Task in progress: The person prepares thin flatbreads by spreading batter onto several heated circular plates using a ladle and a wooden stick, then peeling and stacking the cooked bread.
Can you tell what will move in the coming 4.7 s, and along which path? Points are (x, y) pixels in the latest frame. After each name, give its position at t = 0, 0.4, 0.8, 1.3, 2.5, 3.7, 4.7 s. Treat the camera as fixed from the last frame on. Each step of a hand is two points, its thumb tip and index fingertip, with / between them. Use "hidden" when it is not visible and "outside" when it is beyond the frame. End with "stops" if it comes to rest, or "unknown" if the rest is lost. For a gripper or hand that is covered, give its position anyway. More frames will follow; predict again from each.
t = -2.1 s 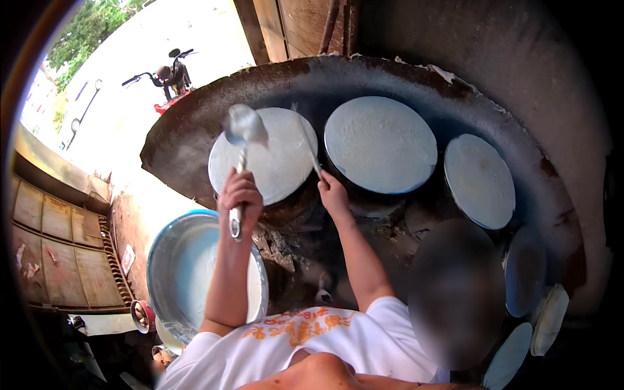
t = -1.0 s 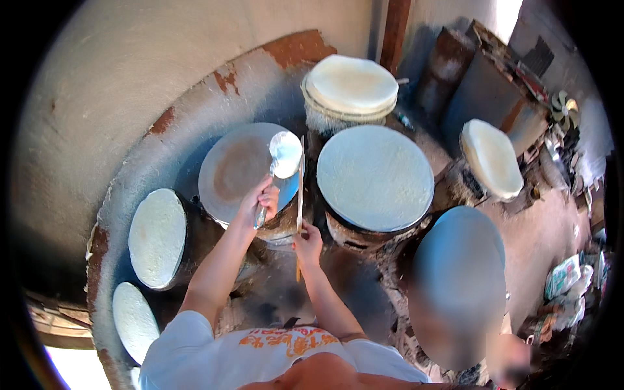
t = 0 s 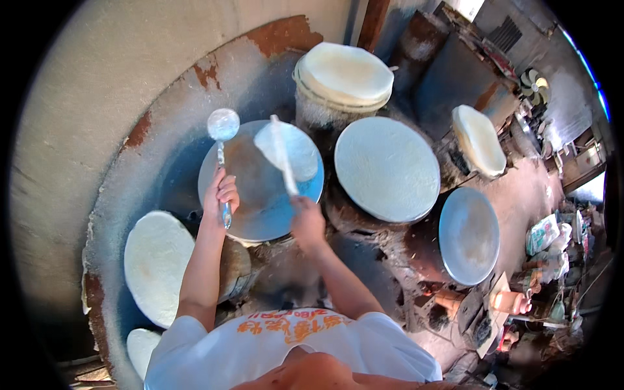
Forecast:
metal ladle: (221, 161) (196, 177) (198, 191) (199, 209) (224, 265) (175, 299) (228, 238)
flat wooden spreading stick: (285, 164) (259, 159) (250, 157) (242, 157) (263, 198) (276, 251) (299, 225)
left hand: (219, 171)/(223, 160) (203, 196)/(200, 179) (220, 208)/(204, 194) (230, 220)/(204, 212) (256, 276)/(230, 271) (221, 335)/(189, 311) (264, 277)/(237, 250)
right hand: (305, 211)/(299, 198) (286, 199)/(279, 185) (288, 188)/(277, 177) (290, 166)/(276, 161) (312, 169)/(298, 173) (288, 278)/(288, 268) (341, 240)/(333, 234)

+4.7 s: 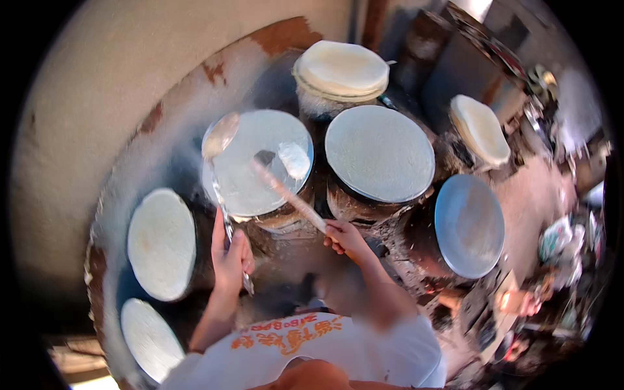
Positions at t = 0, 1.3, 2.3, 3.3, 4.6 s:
metal ladle: (217, 190) (225, 165) (253, 193) outside hidden
flat wooden spreading stick: (294, 200) (300, 146) (302, 197) outside hidden
left hand: (244, 230)/(225, 205) (224, 169)/(222, 168) (242, 219)/(243, 215) outside unknown
right hand: (334, 217)/(329, 213) (329, 178)/(323, 168) (327, 226)/(326, 211) outside unknown

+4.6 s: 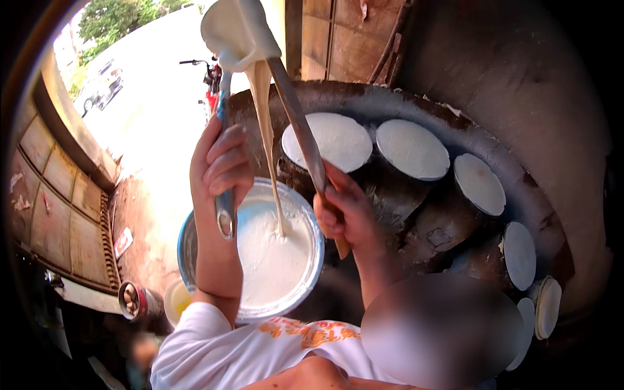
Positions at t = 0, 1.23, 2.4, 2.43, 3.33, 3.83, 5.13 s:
metal ladle: (224, 102) outside outside outside outside (490, 387) (474, 384)
flat wooden spreading stick: (307, 146) outside outside outside outside outside outside
left hand: (220, 124)/(218, 155) outside outside outside outside outside/(488, 383) (458, 387)/(468, 381)
right hand: (333, 194)/(318, 166) outside outside outside outside outside outside

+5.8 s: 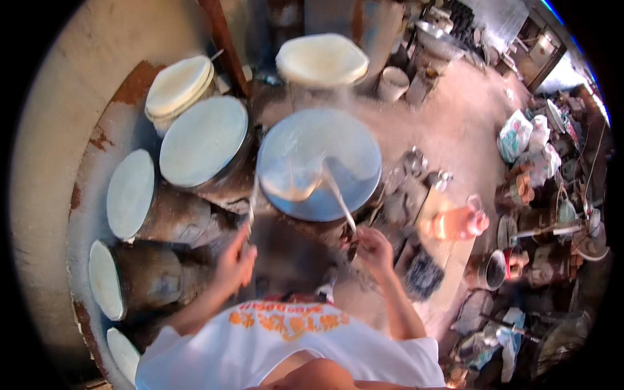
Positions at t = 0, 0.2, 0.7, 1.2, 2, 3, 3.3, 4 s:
metal ladle: (251, 214) (208, 177) (174, 197) (203, 189) (292, 183) (307, 162) (308, 176) (283, 182)
flat wooden spreading stick: (341, 202) (261, 183) (307, 199) (343, 200) (366, 219) (363, 185) (354, 206) (363, 179)
left hand: (254, 248)/(249, 223) (201, 208)/(213, 196) (174, 225)/(178, 218) (204, 229)/(206, 199) (290, 223)/(285, 194) (306, 167)/(303, 166) (315, 182)/(309, 183) (268, 197)/(277, 189)
right hand: (360, 240)/(358, 226) (260, 208)/(263, 199) (292, 219)/(299, 212) (336, 236)/(343, 227) (383, 249)/(378, 240) (377, 223)/(375, 211) (349, 252)/(352, 242) (375, 227)/(376, 218)

